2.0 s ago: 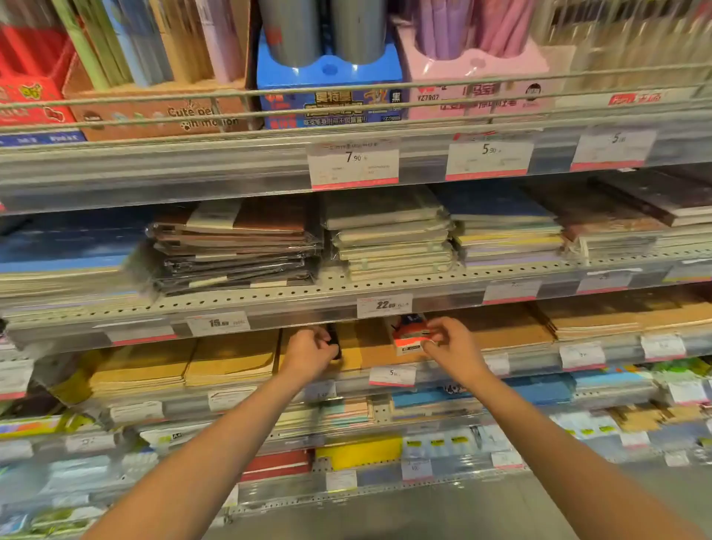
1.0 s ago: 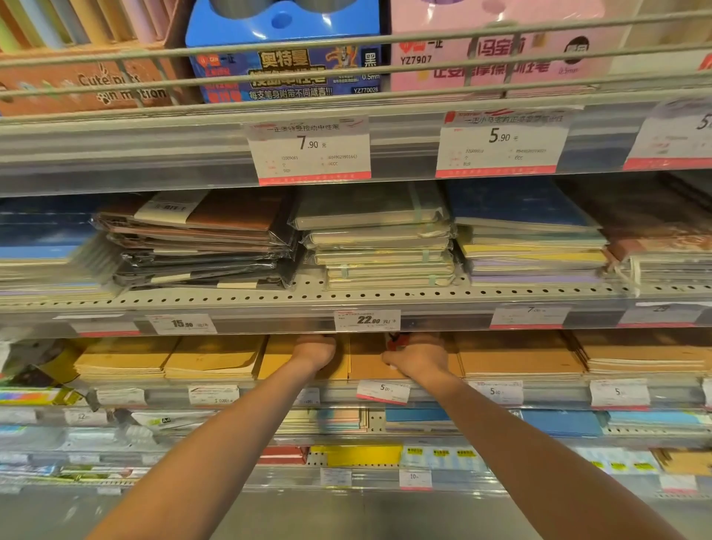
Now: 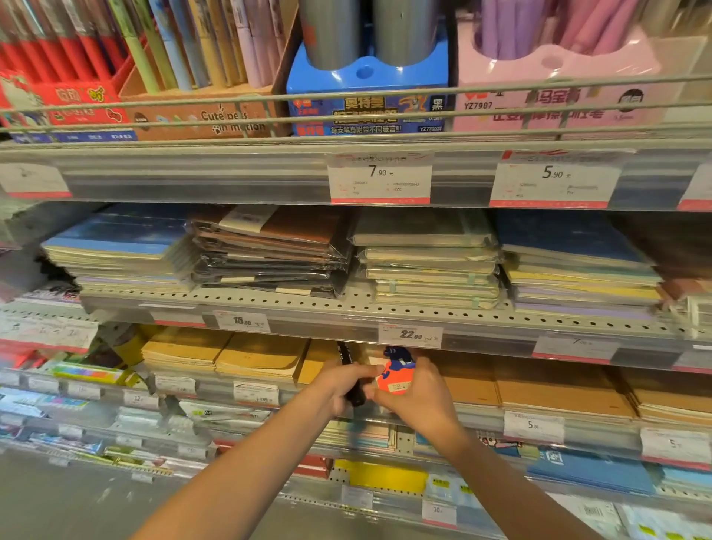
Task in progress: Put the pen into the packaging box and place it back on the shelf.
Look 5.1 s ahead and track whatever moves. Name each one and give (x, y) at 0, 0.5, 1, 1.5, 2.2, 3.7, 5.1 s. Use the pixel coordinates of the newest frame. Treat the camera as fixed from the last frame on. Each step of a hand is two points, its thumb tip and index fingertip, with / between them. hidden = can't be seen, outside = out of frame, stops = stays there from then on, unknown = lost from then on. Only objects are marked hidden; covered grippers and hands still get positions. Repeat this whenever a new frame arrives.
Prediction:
black marker pen: (350, 373) (266, 393) (120, 425) outside outside hidden hidden
orange and white box with blue cartoon: (397, 371) (317, 385) (187, 405) outside outside (35, 314) (8, 312)
left hand: (386, 375)/(377, 373) (306, 397)/(303, 390) (167, 421)/(170, 414) outside outside (29, 285)/(48, 267) outside
right hand: (361, 390)/(397, 370) (318, 386)/(336, 359) (183, 406)/(200, 376) outside/(12, 408) outside (20, 311)/(63, 297) outside/(39, 294)

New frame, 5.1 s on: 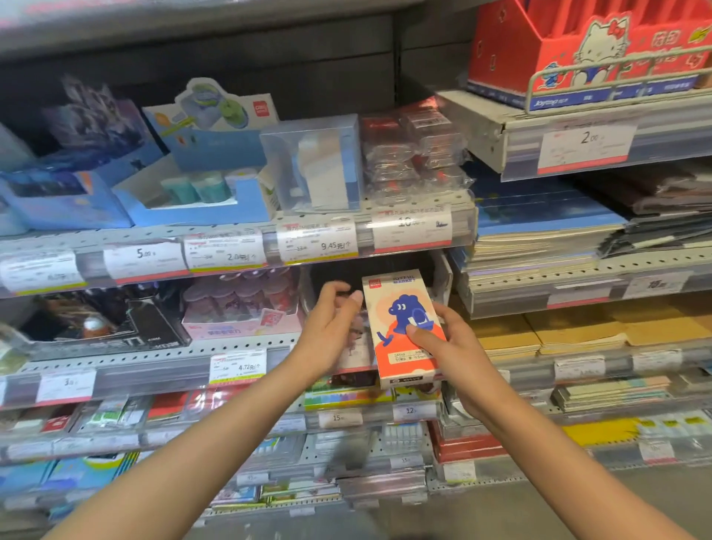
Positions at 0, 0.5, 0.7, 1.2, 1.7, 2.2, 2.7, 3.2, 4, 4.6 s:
orange and white box with blue cartoon: (404, 327) (322, 372) (282, 390) (156, 476) outside outside outside outside outside outside
left hand: (359, 296)/(356, 287) (305, 397)/(287, 348) (264, 418)/(247, 368) (115, 534)/(101, 463) outside outside outside outside outside outside
right hand: (405, 328)/(416, 302) (325, 376)/(326, 343) (286, 390)/(287, 355) (161, 490)/(162, 432) outside outside outside outside outside outside

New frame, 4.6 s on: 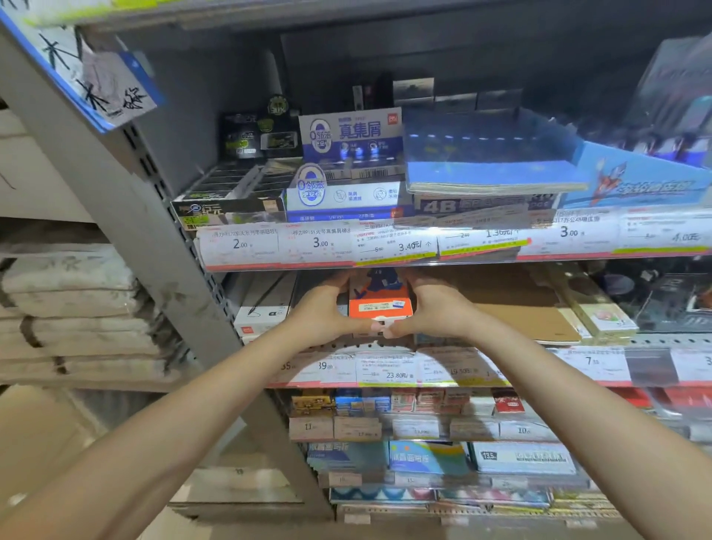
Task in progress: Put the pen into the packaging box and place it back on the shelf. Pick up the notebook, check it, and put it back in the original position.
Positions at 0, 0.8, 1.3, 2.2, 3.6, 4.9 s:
brown kraft notebook: (506, 303) (506, 303) (506, 303) (499, 299) (500, 318) (696, 398)
left hand: (387, 327)/(374, 277) (381, 316)/(372, 294) (375, 314)/(377, 288) (463, 307)/(429, 296) (467, 343)/(461, 300) (665, 449)/(649, 378)
right hand: (378, 336)/(387, 300) (378, 320)/(379, 273) (381, 320)/(381, 271) (480, 333)/(459, 296) (563, 316)/(564, 294) outside

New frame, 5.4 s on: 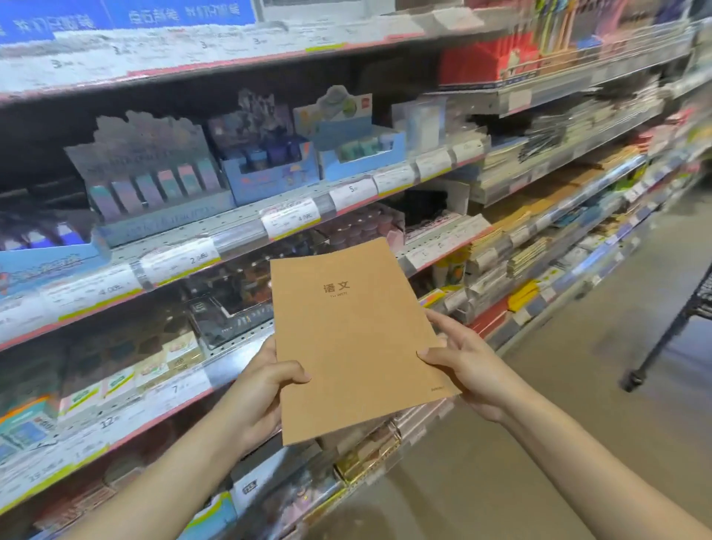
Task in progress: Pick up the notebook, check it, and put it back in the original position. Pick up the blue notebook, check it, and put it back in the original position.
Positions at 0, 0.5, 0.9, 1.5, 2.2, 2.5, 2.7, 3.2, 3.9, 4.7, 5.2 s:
brown kraft notebook: (354, 340) (571, 273) (631, 228) (684, 183) (661, 167) (629, 168) (614, 168) (578, 178) (564, 185) (566, 184) (578, 172)
left hand: (311, 382)/(315, 335) (526, 297)/(523, 270) (585, 242)/(592, 217) (646, 192)/(657, 174) (641, 178)/(637, 172) (614, 179)/(608, 175) (600, 180)/(597, 173) (569, 181)/(552, 187) (568, 189)/(546, 188) (560, 194)/(544, 192) (573, 183)/(574, 186)
right hand: (415, 353)/(400, 313) (627, 296)/(615, 260) (684, 252)/(675, 224) outside (693, 173)/(688, 160) (655, 170)/(644, 164) (633, 169)/(622, 162) (589, 173)/(578, 169) (564, 182)/(562, 186) (569, 180)/(567, 182) (578, 182)/(585, 182)

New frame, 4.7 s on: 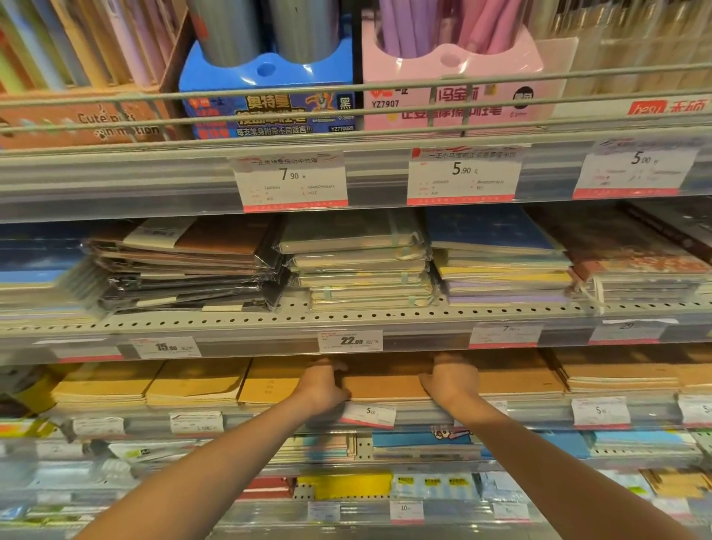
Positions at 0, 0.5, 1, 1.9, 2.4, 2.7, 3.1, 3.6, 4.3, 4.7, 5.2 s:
left hand: (351, 388)/(348, 363) (282, 400)/(281, 408) (1, 503)/(9, 512) outside outside outside outside outside outside outside outside
right hand: (424, 368)/(430, 367) (359, 395)/(358, 406) (131, 453)/(118, 460) outside outside outside outside outside outside outside outside

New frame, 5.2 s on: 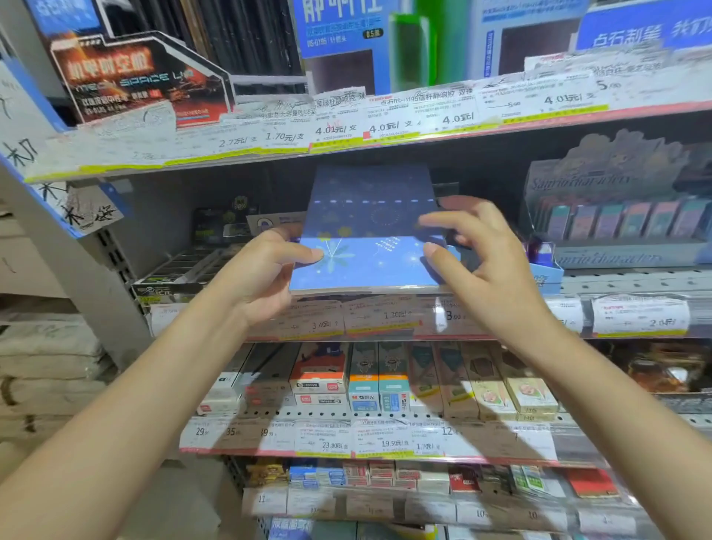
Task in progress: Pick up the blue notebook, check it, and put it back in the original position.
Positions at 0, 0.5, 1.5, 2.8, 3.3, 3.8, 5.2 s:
blue notebook with flower pattern: (369, 232) (357, 269) (666, 389) outside outside outside outside
left hand: (326, 258)/(341, 234) (299, 322)/(311, 267) (561, 434)/(570, 333) outside outside outside outside
right hand: (425, 243)/(413, 221) (422, 289)/(436, 230) outside unknown

